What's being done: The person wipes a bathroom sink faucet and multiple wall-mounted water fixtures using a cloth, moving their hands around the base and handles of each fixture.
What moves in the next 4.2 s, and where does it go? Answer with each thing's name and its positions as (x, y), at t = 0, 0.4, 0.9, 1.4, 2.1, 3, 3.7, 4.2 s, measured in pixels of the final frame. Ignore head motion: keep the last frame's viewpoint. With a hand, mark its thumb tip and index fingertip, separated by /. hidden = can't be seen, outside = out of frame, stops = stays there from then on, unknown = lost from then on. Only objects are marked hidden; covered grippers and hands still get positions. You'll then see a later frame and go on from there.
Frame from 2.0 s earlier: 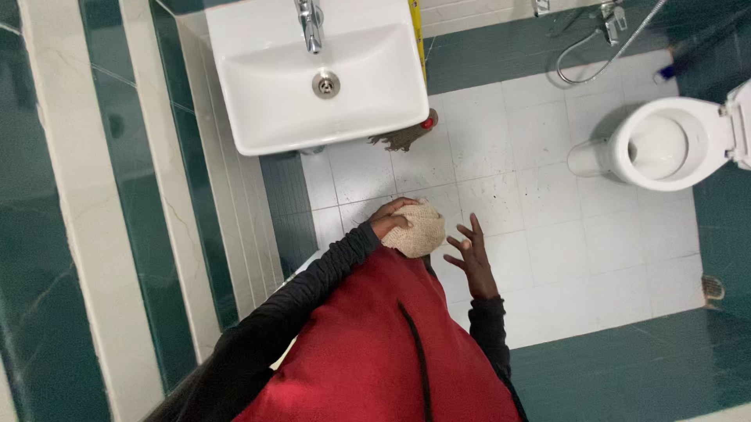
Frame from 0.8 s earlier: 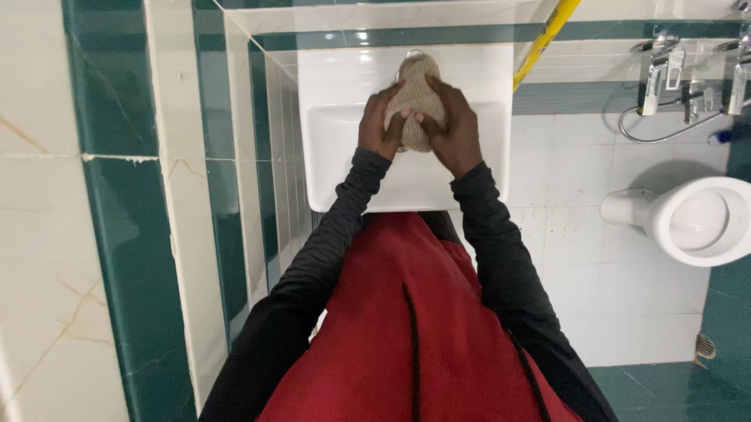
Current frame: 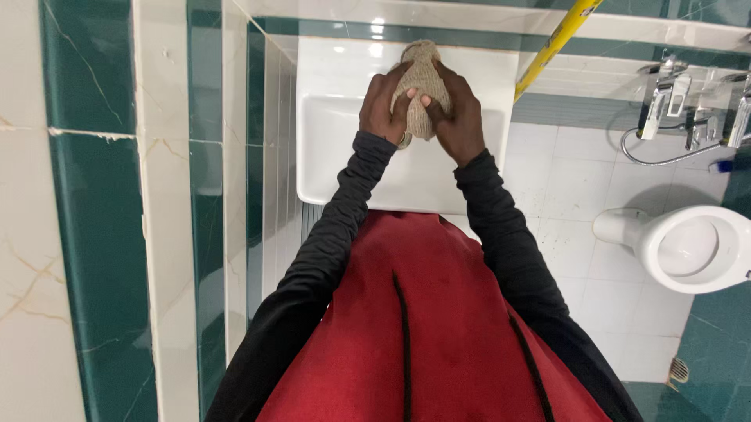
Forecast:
beige woven cloth: (420, 89) (411, 132) (411, 130) (421, 72) (405, 133) (434, 203) (604, 275) (727, 171)
left hand: (409, 90)/(405, 63) (403, 140)/(398, 115) (401, 128)/(395, 114) (410, 69)/(405, 39) (391, 160)/(391, 139) (424, 190)/(416, 172) (589, 284)/(604, 251) (696, 171)/(719, 137)
right hand: (422, 98)/(438, 62) (420, 144)/(430, 110) (413, 138)/(423, 99) (419, 82)/(441, 40) (418, 168)/(422, 128) (444, 206)/(457, 174) (609, 286)/(625, 256) (727, 188)/outside

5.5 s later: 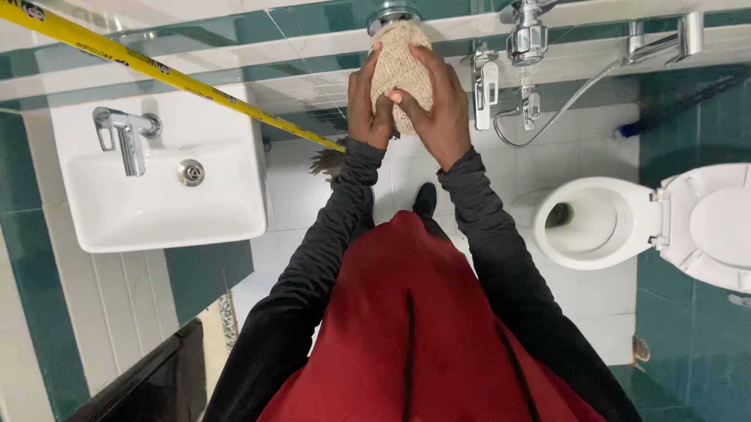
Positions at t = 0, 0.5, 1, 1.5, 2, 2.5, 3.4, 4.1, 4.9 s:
beige woven cloth: (400, 70) (398, 85) (399, 94) (380, 94) (383, 157) (380, 116) (391, 121) (400, 117) (550, 55)
left hand: (389, 87)/(375, 49) (387, 118)/(371, 85) (391, 118)/(380, 85) (374, 102)/(360, 70) (377, 162)/(370, 142) (369, 129)/(366, 101) (380, 132)/(380, 108) (389, 130)/(389, 102) (523, 55)/(531, 16)
right hand: (388, 95)/(415, 48) (401, 117)/(417, 66) (398, 114)/(414, 81) (380, 102)/(385, 74) (385, 162)/(379, 132) (380, 122)/(381, 95) (393, 131)/(400, 106) (396, 131)/(413, 101) (525, 55)/(570, 13)

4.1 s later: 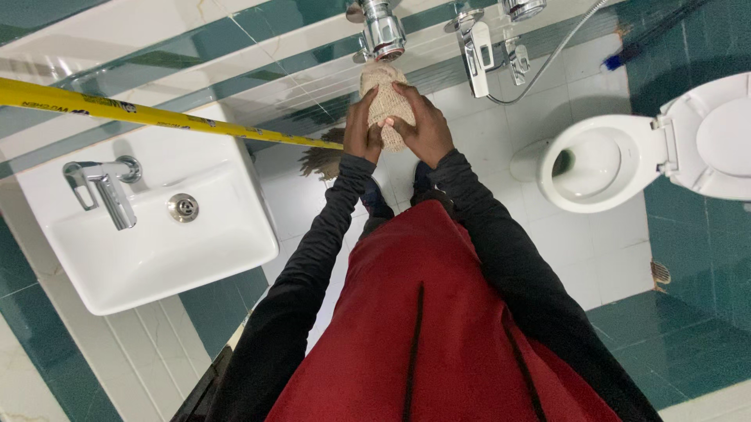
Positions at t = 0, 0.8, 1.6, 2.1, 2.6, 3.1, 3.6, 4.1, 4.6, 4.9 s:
beige woven cloth: (387, 103) (539, 6) (550, 1) (527, 24) (516, 4) (510, 47) (464, 39) (491, 113) (486, 63) (487, 105)
left hand: (379, 119)/(372, 90) (508, 11)/outside (517, 44)/outside (511, 60)/(493, 22) (492, 23)/outside (493, 66)/(487, 42) (449, 49)/(444, 12) (486, 119)/(465, 103) (467, 73)/(461, 43) (473, 118)/(465, 94)
right hand: (387, 118)/(398, 83) (515, 11)/outside (542, 34)/outside (525, 50)/outside (508, 7)/outside (506, 61)/(526, 29) (460, 41)/(476, 11) (494, 119)/(493, 89) (482, 69)/(496, 26) (489, 113)/(492, 78)

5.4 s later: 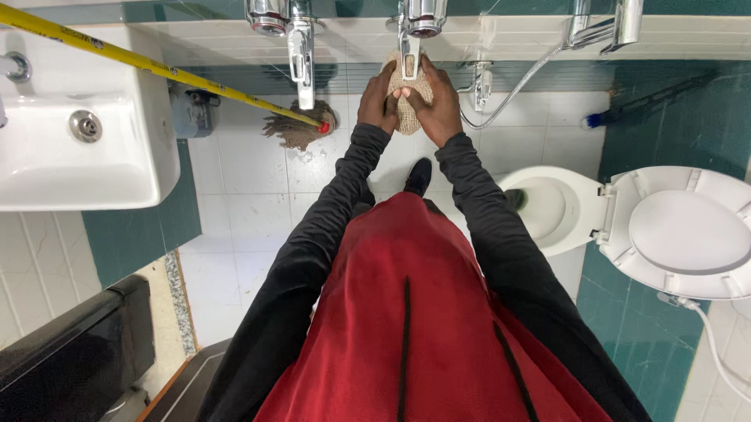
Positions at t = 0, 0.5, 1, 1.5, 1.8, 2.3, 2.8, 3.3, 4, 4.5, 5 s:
beige woven cloth: (408, 97) (408, 130) (408, 70) (412, 133) (435, 15) (428, 59) (431, 10) (436, 81) (439, 75) (406, 53) (378, 148)
left hand: (399, 86)/(391, 58) (400, 131)/(393, 106) (392, 87)/(390, 51) (404, 148)/(397, 108) (413, 41)/outside (410, 80)/(400, 51) (409, 12)/outside (425, 91)/(410, 49) (425, 93)/(415, 59) (391, 61)/(384, 21) (374, 156)/(364, 138)
right hand: (405, 90)/(424, 52) (405, 131)/(418, 101) (407, 87)/(428, 47) (418, 153)/(419, 112) (433, 34)/outside (423, 81)/(450, 31) (412, 24)/outside (432, 94)/(459, 44) (438, 91)/(459, 50) (401, 62)/(420, 20) (378, 157)/(383, 127)

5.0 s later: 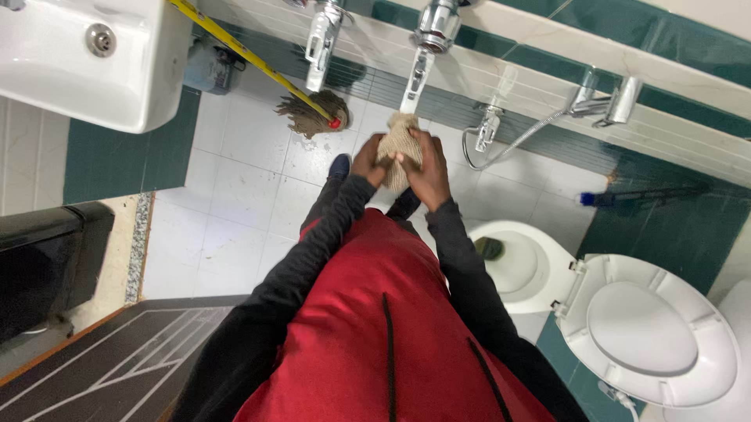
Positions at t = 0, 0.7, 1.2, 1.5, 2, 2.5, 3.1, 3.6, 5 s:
beige woven cloth: (399, 149) outside (331, 29) outside (328, 8) (343, 52) (339, 48) (334, 33) (338, 108)
left hand: (392, 156)/(388, 137) outside (320, 53)/(315, 10) outside (319, 31)/outside (331, 68)/(324, 39) (337, 64)/(332, 41) (340, 53)/(321, 7) (331, 124)/(332, 99)
right hand: (397, 156)/(410, 130) outside (318, 51)/(345, 11) outside (311, 22)/outside (341, 66)/(356, 35) (327, 60)/(340, 20) (347, 59)/(339, 5) (345, 116)/(344, 76)

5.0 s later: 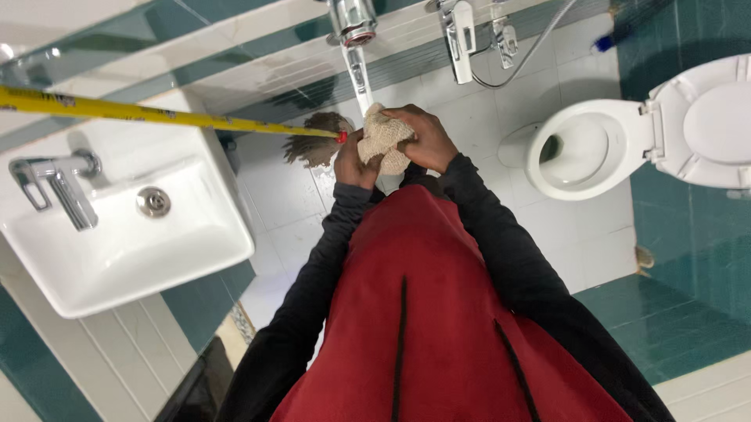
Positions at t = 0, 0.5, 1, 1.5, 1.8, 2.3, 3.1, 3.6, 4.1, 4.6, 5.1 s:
beige woven cloth: (384, 138) (378, 118) (447, 181) (660, 57) outside (632, 21) (571, 32) (587, 12) (574, 29) (521, 46) (534, 33)
left hand: (382, 156)/(365, 133) (371, 143)/(360, 105) (441, 180)/(428, 168) (633, 74)/(625, 38) outside (613, 49)/(623, 16) (552, 38)/(541, 20) (560, 13)/outside (546, 35)/(542, 25) (495, 53)/(496, 37) (512, 36)/(512, 23)
right hand: (400, 142)/(382, 109) (403, 138)/(387, 89) (453, 183)/(465, 149) (665, 76)/(710, 26) outside (630, 49)/(653, 17) (570, 43)/(607, 7) (567, 23)/(612, 4) (562, 40)/(600, 13) (518, 53)/(535, 25) (524, 44)/(550, 14)

